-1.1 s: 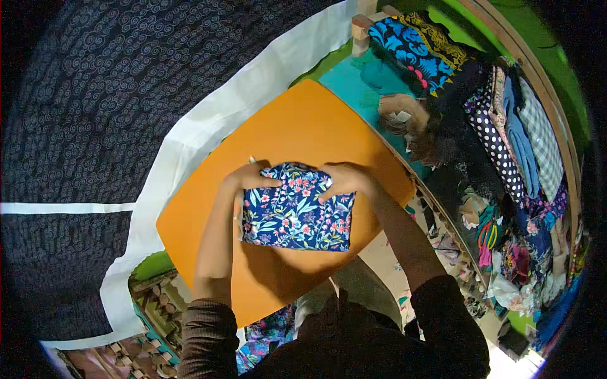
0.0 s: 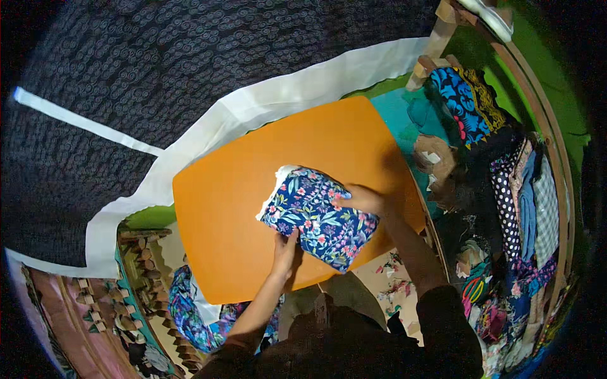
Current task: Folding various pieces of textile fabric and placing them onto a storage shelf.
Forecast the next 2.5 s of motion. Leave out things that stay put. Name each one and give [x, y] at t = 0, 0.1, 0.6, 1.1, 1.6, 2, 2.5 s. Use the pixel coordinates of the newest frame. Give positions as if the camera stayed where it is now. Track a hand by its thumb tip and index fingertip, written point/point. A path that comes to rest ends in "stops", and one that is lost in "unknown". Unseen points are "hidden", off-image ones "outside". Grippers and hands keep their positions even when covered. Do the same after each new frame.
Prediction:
folded navy floral fabric: [318, 217] [316, 222] [317, 226] [328, 228] [349, 258] [363, 253] [378, 258]
left hand: [295, 231]/[290, 227] [292, 227]/[287, 222] [301, 220]/[303, 217] [311, 193]/[333, 204] [361, 208]/[375, 231] [376, 205]/[388, 236] [389, 200]/[395, 233]
right hand: [335, 205]/[333, 193] [336, 215]/[338, 210] [339, 232]/[341, 212] [351, 250]/[342, 236] [359, 321]/[360, 294] [372, 313]/[383, 281] [381, 305]/[387, 282]

